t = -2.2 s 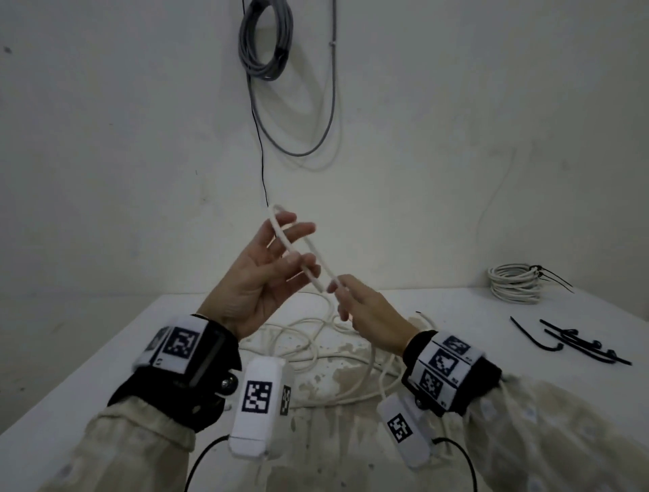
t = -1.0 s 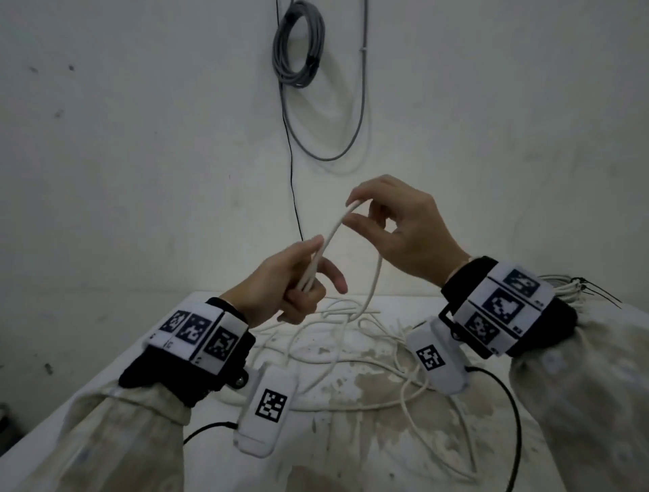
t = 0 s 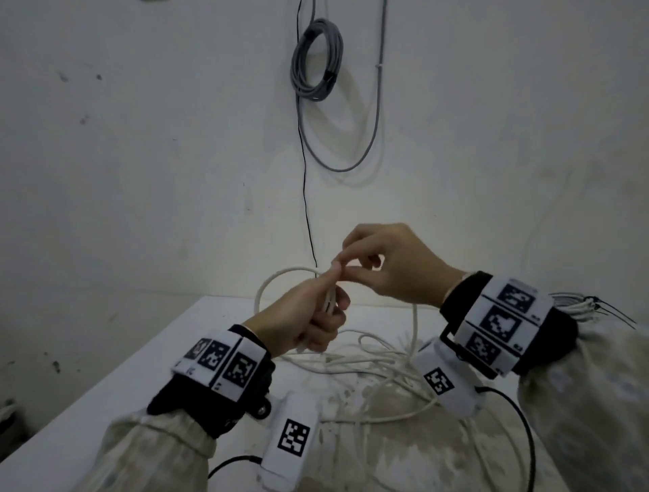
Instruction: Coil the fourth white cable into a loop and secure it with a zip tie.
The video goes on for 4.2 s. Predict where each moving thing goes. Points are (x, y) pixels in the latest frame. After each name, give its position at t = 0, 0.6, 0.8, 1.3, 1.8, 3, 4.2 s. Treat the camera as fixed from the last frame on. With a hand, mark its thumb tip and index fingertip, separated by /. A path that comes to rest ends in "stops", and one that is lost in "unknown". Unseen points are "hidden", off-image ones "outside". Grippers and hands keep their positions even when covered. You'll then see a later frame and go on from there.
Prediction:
white cable: (309, 279) (358, 311) (359, 314) (349, 307) (353, 296) (284, 211) (336, 267)
left hand: (338, 256)/(338, 305) (344, 272)/(351, 295) (330, 263)/(336, 294) (309, 262)/(311, 285) (337, 282)/(343, 274) (224, 199)/(225, 227) (292, 241)/(283, 267)
right hand: (334, 268)/(334, 264) (356, 266)/(379, 294) (356, 260)/(366, 291) (363, 274)/(361, 300) (374, 255)/(366, 279) (377, 212)/(375, 221) (401, 228)/(389, 241)

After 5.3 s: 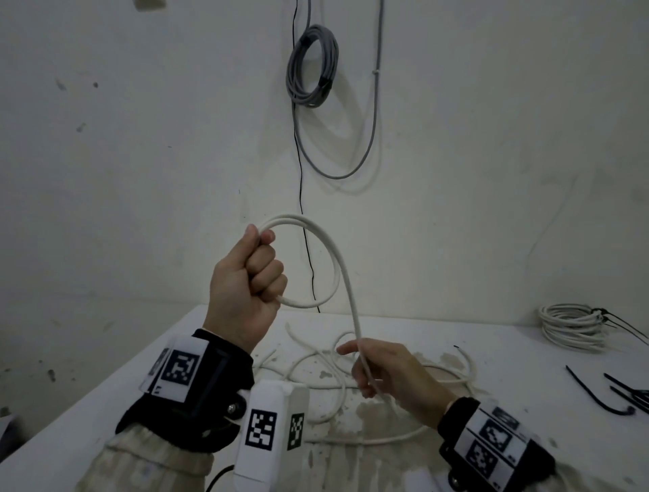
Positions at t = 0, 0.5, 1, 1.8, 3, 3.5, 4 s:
white cable: (306, 262) (291, 273) (315, 276) (353, 319) (325, 318) (313, 326) (330, 325)
left hand: (252, 227)/(267, 242) (256, 231)/(272, 252) (363, 288)/(350, 297) (340, 264)/(322, 305) (298, 271)/(282, 307) (304, 283)/(281, 319) (306, 275)/(283, 315)
right hand: (360, 341)/(343, 355) (329, 365)/(323, 371) (349, 339)/(350, 347) (353, 314)/(363, 287) (379, 304)/(409, 316) (379, 306)/(379, 312) (388, 275)/(379, 281)

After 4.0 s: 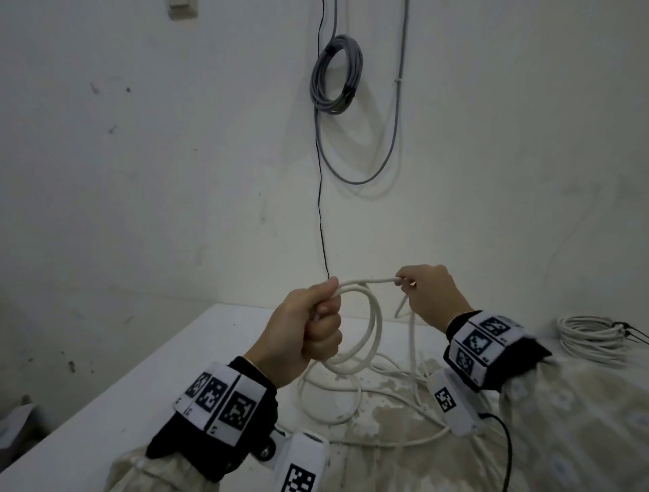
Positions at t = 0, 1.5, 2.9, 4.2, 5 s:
white cable: (353, 327) (274, 227) (335, 347) (368, 362) (325, 299)
left hand: (336, 277)/(315, 314) (214, 176)/(200, 217) (320, 292)/(311, 322) (354, 298)/(351, 325) (291, 252)/(297, 274)
right hand: (408, 280)/(399, 286) (365, 319)/(344, 312) (395, 296)/(386, 310) (364, 291)/(366, 324) (389, 324)/(384, 338)

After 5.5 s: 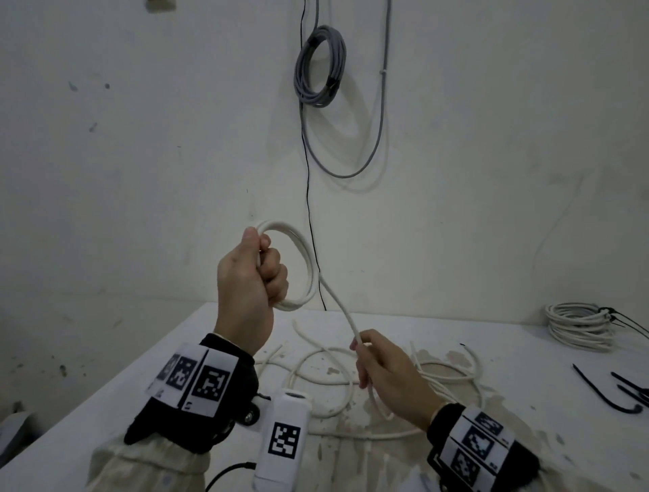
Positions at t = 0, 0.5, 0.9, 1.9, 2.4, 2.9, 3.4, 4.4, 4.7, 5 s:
white cable: (291, 266) (276, 252) (303, 290) (348, 333) (356, 340) (353, 338) (359, 326) (344, 308) (321, 282) (282, 262)
left hand: (249, 226)/(265, 249) (324, 262)/(311, 273) (350, 306)/(338, 306) (317, 287)/(315, 314) (335, 292)/(344, 311) (319, 290)/(348, 309) (330, 286)/(355, 311) (308, 266)/(333, 286) (274, 245)/(297, 259) (230, 233)/(253, 241)
right hand: (357, 344)/(347, 352) (342, 341)/(316, 331) (359, 326)/(358, 322) (372, 300)/(362, 316) (370, 274)/(385, 332) (371, 273)/(377, 330) (376, 275)/(377, 306) (389, 285)/(377, 300) (374, 299)/(352, 319) (372, 322)/(364, 330)

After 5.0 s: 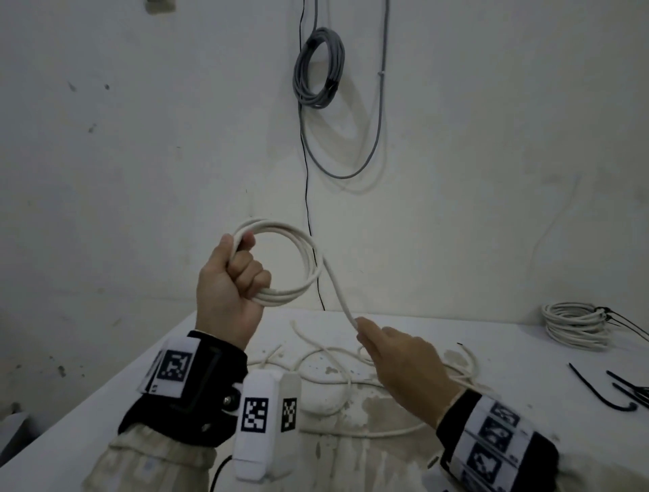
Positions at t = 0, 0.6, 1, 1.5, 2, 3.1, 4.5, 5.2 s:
white cable: (280, 262) (294, 263) (360, 314) (350, 341) (359, 343) (295, 301) (399, 400) (423, 336)
left hand: (229, 233)/(251, 240) (318, 260)/(325, 248) (355, 292)/(360, 323) (332, 288)/(297, 320) (334, 293)/(348, 317) (248, 263)/(260, 282) (384, 291)/(407, 345) (383, 291)/(410, 324)
right hand: (369, 321)/(361, 330) (344, 329)/(319, 333) (355, 298)/(365, 295) (376, 286)/(356, 308) (370, 289)/(382, 328) (399, 340)/(371, 325) (405, 344)/(390, 327) (443, 315)/(441, 299)

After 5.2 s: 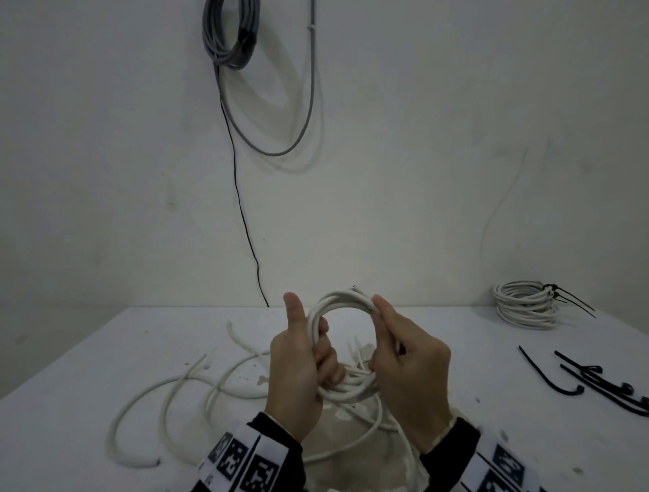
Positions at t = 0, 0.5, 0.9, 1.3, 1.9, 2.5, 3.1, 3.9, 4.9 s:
white cable: (347, 345) (354, 332) (368, 346) (368, 360) (362, 365) (362, 367) (368, 369) (382, 378) (395, 398)
black zip tie: (546, 378) (546, 378) (546, 378) (546, 378) (546, 378) (546, 378) (546, 378) (546, 378) (430, 348)
left hand: (290, 293)/(331, 330) (325, 296)/(319, 342) (333, 314)/(358, 346) (371, 396)/(357, 290) (359, 337)/(352, 307) (343, 319)/(361, 294) (346, 321)/(366, 300) (374, 331)/(385, 320) (391, 350)/(410, 340)
right hand: (372, 315)/(372, 296) (379, 310)/(378, 290) (386, 309)/(380, 296) (378, 315)/(368, 305) (369, 319)/(361, 305) (369, 323)/(359, 305) (378, 327)/(361, 305) (426, 306)/(410, 306) (438, 306)/(435, 304)

